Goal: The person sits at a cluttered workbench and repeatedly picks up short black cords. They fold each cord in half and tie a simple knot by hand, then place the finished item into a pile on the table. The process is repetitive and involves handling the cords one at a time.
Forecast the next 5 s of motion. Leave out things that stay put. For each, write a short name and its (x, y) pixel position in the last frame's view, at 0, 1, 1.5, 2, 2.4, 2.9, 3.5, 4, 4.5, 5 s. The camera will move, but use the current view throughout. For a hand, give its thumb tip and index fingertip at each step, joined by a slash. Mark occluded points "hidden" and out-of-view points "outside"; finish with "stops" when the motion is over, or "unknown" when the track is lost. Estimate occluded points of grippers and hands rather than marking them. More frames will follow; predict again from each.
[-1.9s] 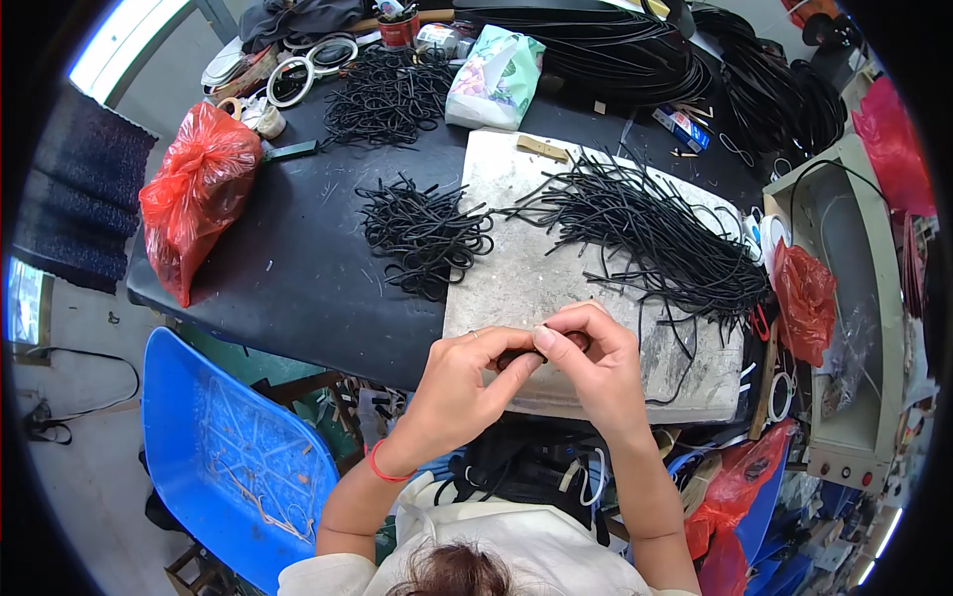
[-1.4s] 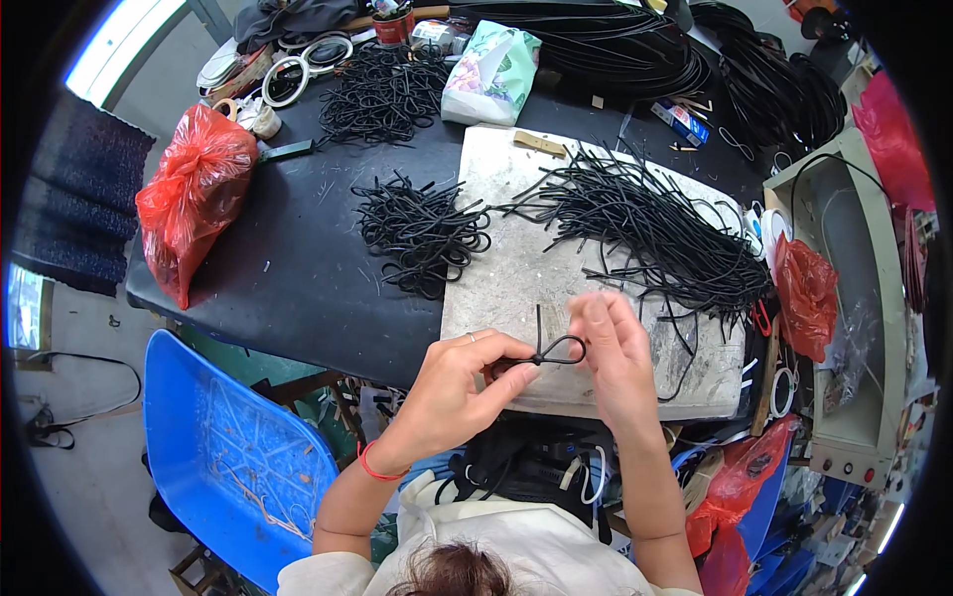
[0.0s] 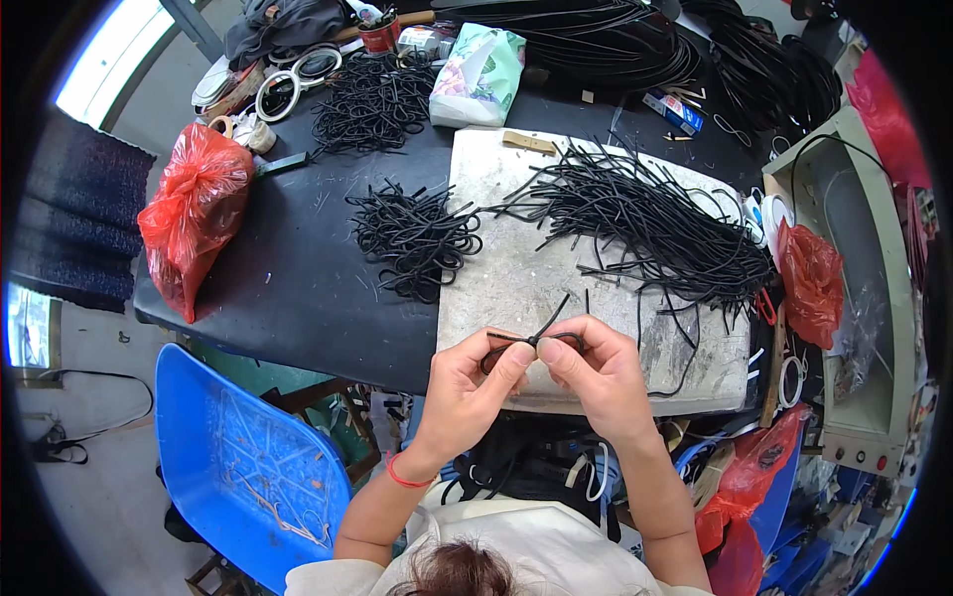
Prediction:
black cord: (533, 341) (494, 309) (544, 355) (533, 322) (551, 349) (553, 353) (544, 346) (473, 264) (456, 273) (456, 273)
black cord: hidden hidden hidden hidden hidden hidden hidden hidden (565, 329) (524, 305)
left hand: (527, 349)/(533, 351) (499, 310)/(516, 296) (542, 359)/(560, 357) (522, 329)/(529, 313) (549, 356)/(539, 345) (544, 358)/(548, 357) (516, 333)/(539, 345) (466, 280)/(459, 273) (548, 347)/(552, 320) (524, 319)/(540, 314)
right hand: (548, 346)/(543, 344) (560, 339)/(556, 323) (563, 312)/(547, 328) (567, 320)/(556, 318) (554, 328)/(565, 340) (565, 324)/(566, 333) (586, 324)/(557, 343) (608, 314)/(606, 303) (588, 330)/(587, 318) (556, 327)/(549, 305)

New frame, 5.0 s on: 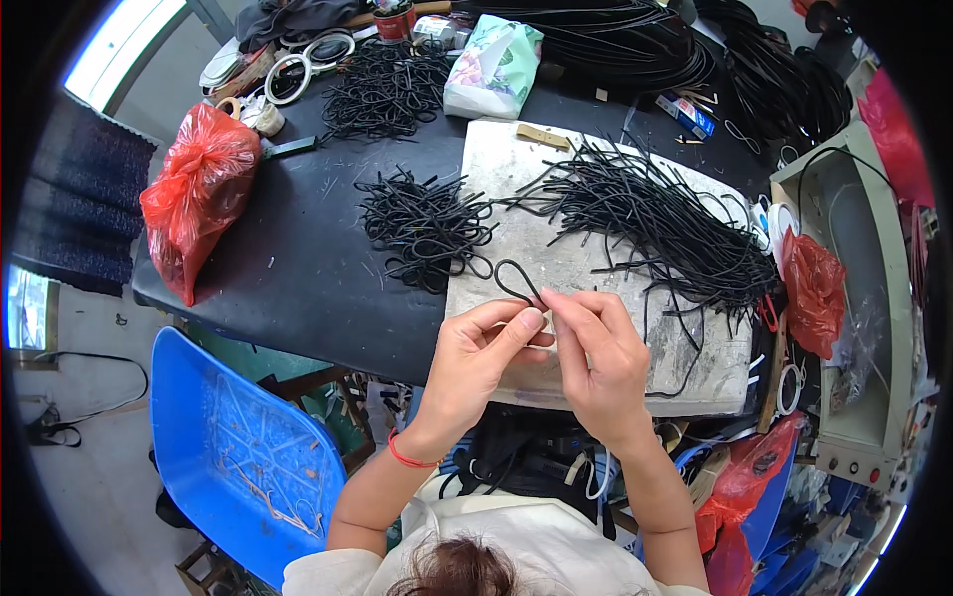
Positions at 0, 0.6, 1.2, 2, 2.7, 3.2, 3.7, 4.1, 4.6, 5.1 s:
black cord: (533, 299) (536, 313) (552, 335) (544, 332) (542, 352) (558, 363) (559, 362) (564, 355) (552, 332) (547, 348)
left hand: (533, 314)/(548, 309) (528, 315)/(543, 318) (541, 356)/(551, 340) (532, 340)/(534, 316) (539, 368)/(528, 332) (552, 371)/(549, 360) (551, 373)/(544, 373) (555, 377)/(559, 361) (535, 353)/(541, 339) (533, 358)/(537, 340)
right hand: (564, 323)/(559, 301) (572, 328)/(571, 311) (579, 334)/(583, 323) (557, 350)/(560, 342) (548, 348)/(553, 337) (568, 333)/(563, 333) (569, 336)/(564, 348) (583, 311)/(578, 337) (573, 319)/(563, 329) (567, 341)/(565, 340)

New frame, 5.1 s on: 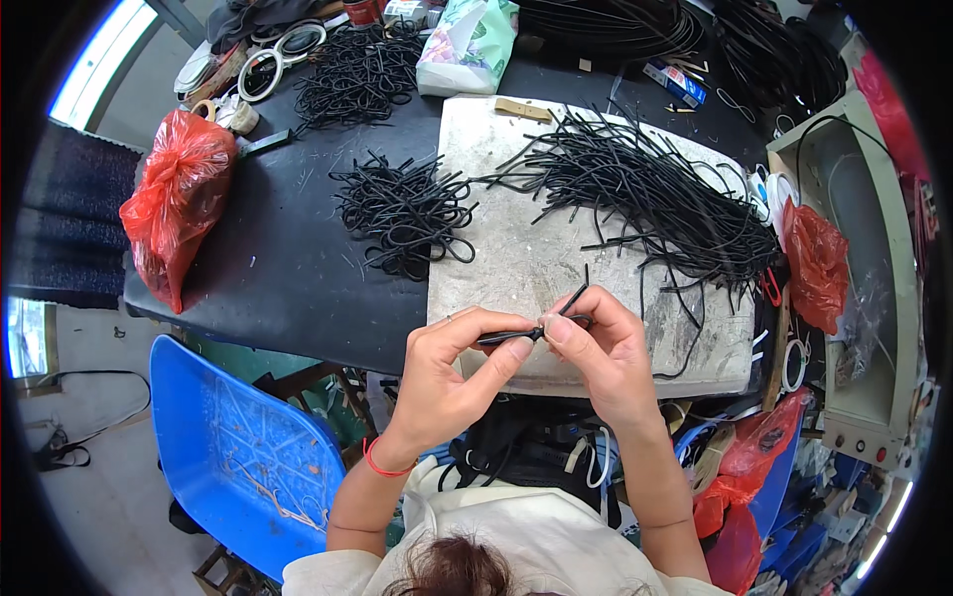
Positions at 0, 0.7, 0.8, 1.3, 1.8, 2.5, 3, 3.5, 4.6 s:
black cord: (536, 332) (553, 308) (550, 312) (547, 290) (562, 338) (554, 317) (572, 327) (549, 325) hidden
black cord: (664, 375) (664, 375) (664, 375) (664, 375) (664, 375) (664, 375) (664, 375) (664, 375) (606, 332)
left hand: (522, 344)/(526, 324) (541, 320)/(546, 322) (542, 322)/(545, 320) (532, 295)/(538, 273) (555, 331)/(566, 339) (543, 328)/(547, 322) (549, 359)/(547, 349) (496, 299)/(537, 322) (569, 331)/(587, 312)
right hand: (557, 325)/(556, 324) (574, 290)/(564, 305) (566, 297)/(557, 306) (575, 283)/(557, 296) (579, 299)/(564, 307) (571, 317)/(563, 315) (557, 325)/(571, 342) (615, 296)/(558, 315) (616, 346)/(627, 340)

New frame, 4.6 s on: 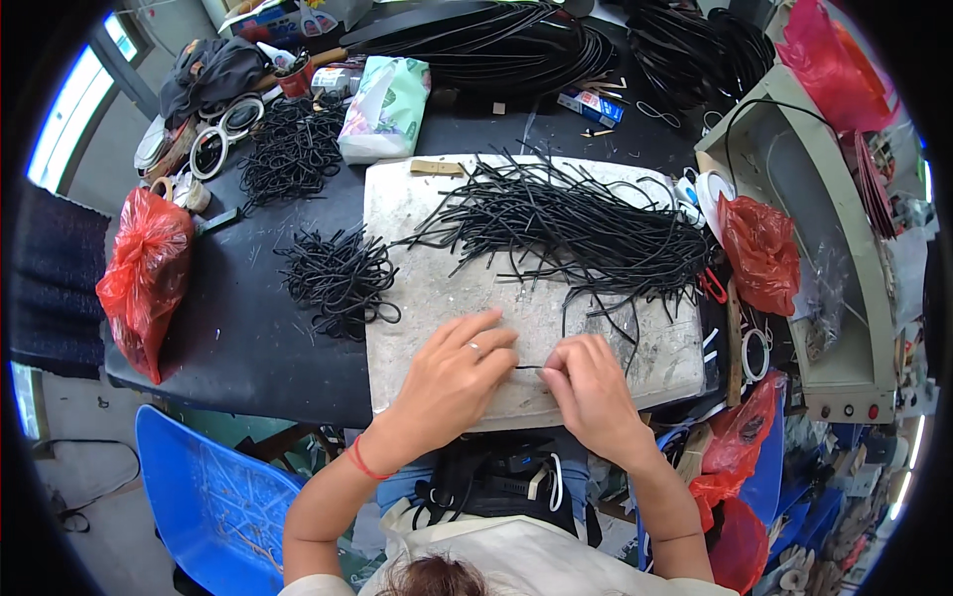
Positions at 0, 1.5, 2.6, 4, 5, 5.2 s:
black cord: (530, 367) (450, 355) (458, 357) (472, 381) (463, 358) (457, 364)
left hand: (498, 370)/(511, 351) (446, 353)/(461, 356) (457, 368)/(466, 349) (474, 392)/(472, 371) (460, 377)/(462, 373) (458, 376)/(459, 374)
right hand: (546, 376)/(556, 369) (490, 364)/(475, 343) (494, 386)/(486, 363) (480, 349)/(479, 357) (477, 369)/(474, 362) (479, 377)/(471, 362)

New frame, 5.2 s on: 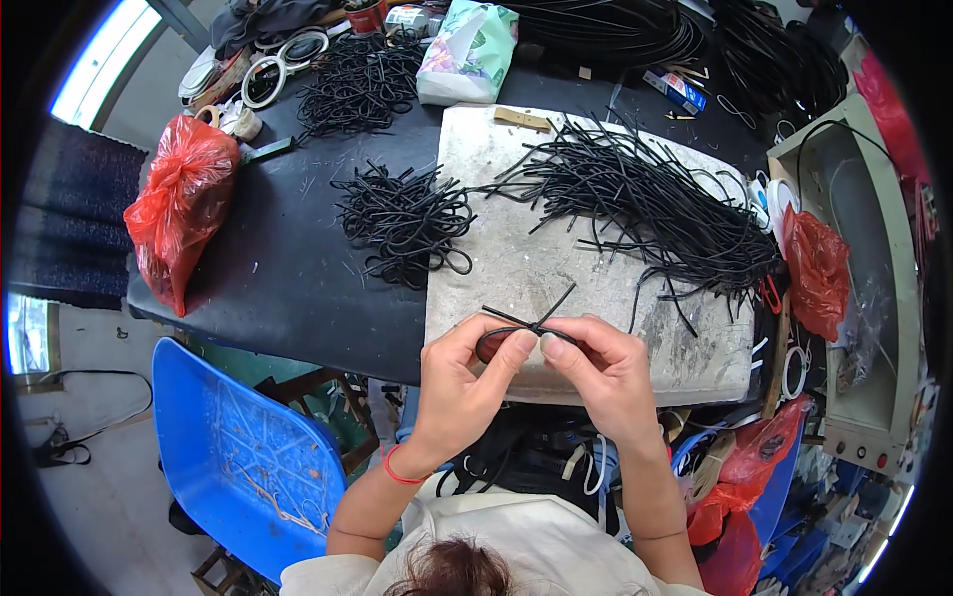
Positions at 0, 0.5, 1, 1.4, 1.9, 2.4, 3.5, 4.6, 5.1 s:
black cord: (535, 328) (543, 327) (550, 348) (552, 347) (553, 315) (550, 336) (553, 339) (548, 336) (550, 327)
left hand: (527, 341)/(527, 339) (530, 325)/(533, 326) (541, 342)/(563, 331) (549, 351)/(565, 334) (537, 325)/(543, 310) (544, 348)/(535, 339) (551, 352)/(547, 351) (544, 341)/(548, 333) (529, 328)/(539, 331)
right hand: (550, 345)/(542, 328) (562, 355)/(544, 336) (565, 324)/(553, 317) (577, 305)/(560, 328) (567, 335)/(563, 324) (566, 354)/(564, 336) (575, 312)/(580, 333) (570, 343)/(571, 329) (573, 325)/(569, 326)

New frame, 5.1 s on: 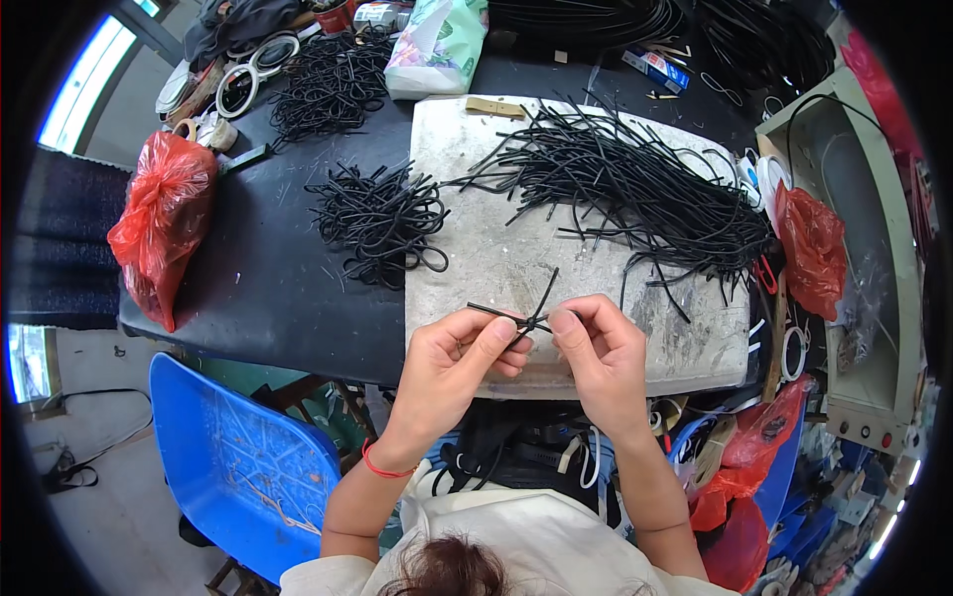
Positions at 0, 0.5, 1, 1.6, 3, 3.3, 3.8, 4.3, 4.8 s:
black cord: hidden hidden hidden hidden (507, 243) (506, 284) (472, 299) (510, 313) (517, 322)
pile of knotted black cords: (378, 221) (378, 221) (378, 221) (377, 204) (311, 195) stops
left hand: (509, 324)/(521, 326) (501, 319)/(517, 313) (471, 307)/(501, 308) (417, 239)/(411, 189) (510, 311)/(525, 302) (492, 300)/(510, 287) (465, 293)/(481, 296) (500, 321)/(514, 324) (502, 340)/(518, 314)
right hand: (556, 318)/(552, 320) (568, 301)/(553, 314) (593, 299)/(551, 303) (603, 265)/(606, 249) (559, 290)/(558, 271) (534, 315)/(525, 291) (546, 319)/(541, 298) (533, 322)/(529, 302) (540, 325)/(538, 312)

